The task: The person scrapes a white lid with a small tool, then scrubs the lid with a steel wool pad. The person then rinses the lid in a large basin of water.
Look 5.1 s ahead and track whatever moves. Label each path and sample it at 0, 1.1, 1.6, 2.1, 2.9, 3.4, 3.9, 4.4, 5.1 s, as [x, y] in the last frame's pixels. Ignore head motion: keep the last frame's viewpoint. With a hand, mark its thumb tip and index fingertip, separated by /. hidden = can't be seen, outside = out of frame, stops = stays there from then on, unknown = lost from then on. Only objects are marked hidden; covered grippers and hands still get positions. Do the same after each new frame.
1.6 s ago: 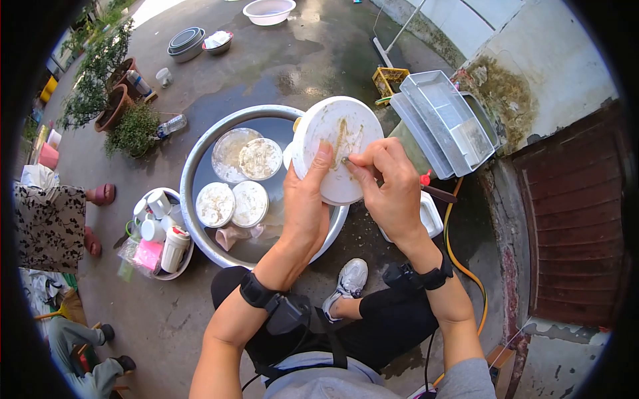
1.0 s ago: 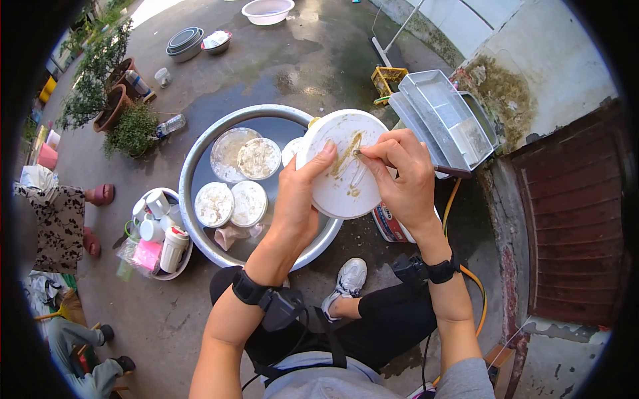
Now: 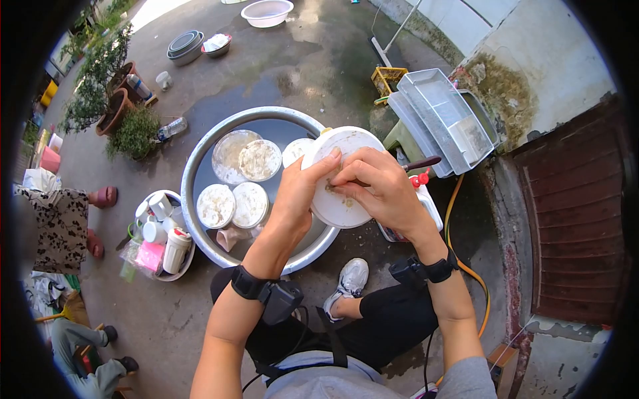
white round plastic lid: [344, 177] [331, 168] [358, 165] [369, 164] [368, 162] [360, 160] [341, 161] [288, 182] [285, 185]
small metal scraping tool with dark red handle: [407, 168] hidden [372, 214] [369, 211] [368, 217] [376, 208] [380, 198] [342, 188] [323, 192]
left hand: [339, 156]/[340, 152] [318, 156]/[315, 155] [298, 170]/[293, 173] [370, 162]/[377, 159] [384, 164]/[388, 156] [330, 153]/[322, 151] [328, 158]/[326, 154] [276, 187]/[276, 188] [281, 191]/[274, 191]
right hand: [343, 189]/[345, 184] [378, 154]/[373, 166] [374, 164]/[377, 171] [381, 165]/[382, 172] [384, 166]/[384, 168] [383, 161]/[381, 164] [373, 155]/[375, 165] [359, 147]/[352, 155] [332, 176]/[335, 172]

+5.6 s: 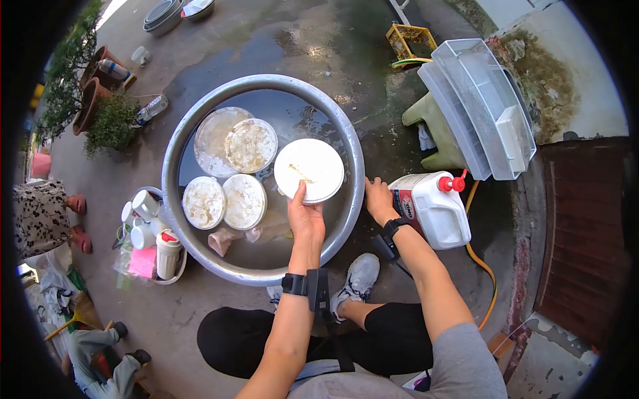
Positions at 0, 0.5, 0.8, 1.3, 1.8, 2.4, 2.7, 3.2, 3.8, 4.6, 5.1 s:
white round plastic lid: [310, 171] [342, 167] [377, 157] [386, 163] [379, 183] [371, 179] [376, 187] [369, 181] [382, 190] [422, 222] [401, 159]
gray steel wool pad: hidden [403, 173] [409, 139] [427, 144] [395, 173] [386, 175] [416, 167] [400, 171] [424, 154] [469, 167] [379, 158]
left hand: [303, 183]/[294, 177] [336, 178]/[326, 167] [373, 165]/[363, 146] [386, 166]/[371, 127] [379, 183]/[374, 149] [365, 179]/[361, 150] [367, 188]/[366, 159] [364, 188]/[364, 166] [373, 188]/[367, 158] [461, 162]/[421, 158] [373, 156]/[381, 140]
right hand: [366, 199]/[364, 178] [405, 180]/[412, 159] [409, 150]/[422, 122] [412, 146]/[429, 119] [390, 175]/[396, 155] [376, 183]/[379, 168] [401, 167]/[406, 153] [388, 179]/[386, 166] [417, 158]/[426, 138] [445, 189]/[490, 155] [442, 158]/[443, 140]

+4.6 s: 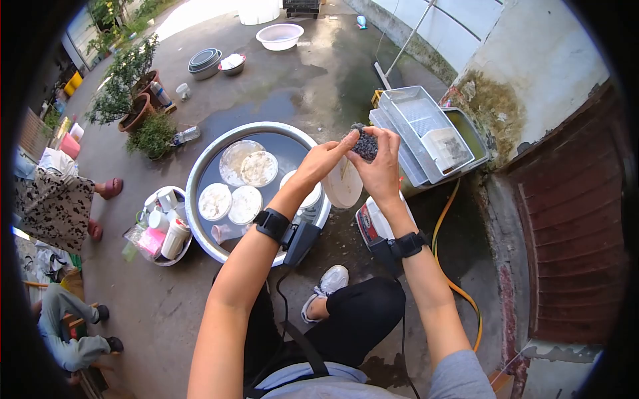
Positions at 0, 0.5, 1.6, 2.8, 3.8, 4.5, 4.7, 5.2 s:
white round plastic lid: [341, 179] [336, 153] [323, 158] [314, 165] [311, 174] [294, 218] [288, 224] [288, 226]
gray steel wool pad: [364, 143] [310, 137] [301, 149] [290, 149] [295, 150] [271, 221] stops
left hand: [351, 135]/[346, 150] [303, 132]/[314, 133] [311, 152]/[307, 132] [295, 147]/[296, 139] [297, 148]/[295, 135] [277, 220]/[269, 217] [274, 230]/[264, 225] [275, 227]/[269, 223]
right hand: [349, 154]/[368, 129] [354, 146]/[366, 145] [322, 160]/[325, 144] [318, 173]/[315, 159] [311, 175]/[316, 160] [292, 209]/[295, 204] [288, 220]/[290, 214] [290, 222]/[292, 218]

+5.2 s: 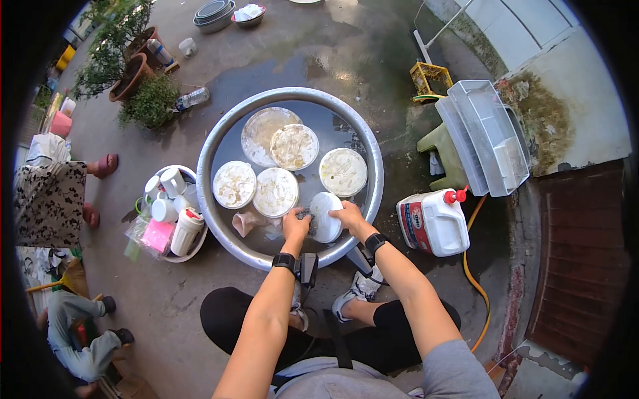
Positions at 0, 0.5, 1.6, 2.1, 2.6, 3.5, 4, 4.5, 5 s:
white round plastic lid: [326, 217] [352, 181] [391, 175] [387, 175] [392, 176] [417, 157] [382, 135] [403, 143] [395, 147]
gray steel wool pad: [303, 214] [323, 168] [391, 172] [366, 160] [362, 162] [348, 159] [326, 155] [339, 154] [355, 144]
left hand: [308, 217]/[299, 211] [328, 166]/[316, 153] [392, 176]/[391, 158] [368, 162]/[377, 148] [365, 163]/[373, 151] [360, 148]/[348, 134] [344, 148]/[325, 133] [355, 145]/[335, 134] [352, 161]/[369, 138]
right hand: [328, 213]/[330, 208] [358, 188]/[359, 158] [393, 202]/[395, 165] [395, 201]/[389, 168] [406, 202]/[394, 173] [412, 188]/[393, 170] [403, 187]/[411, 149] [409, 174]/[406, 161] [407, 176]/[405, 166]

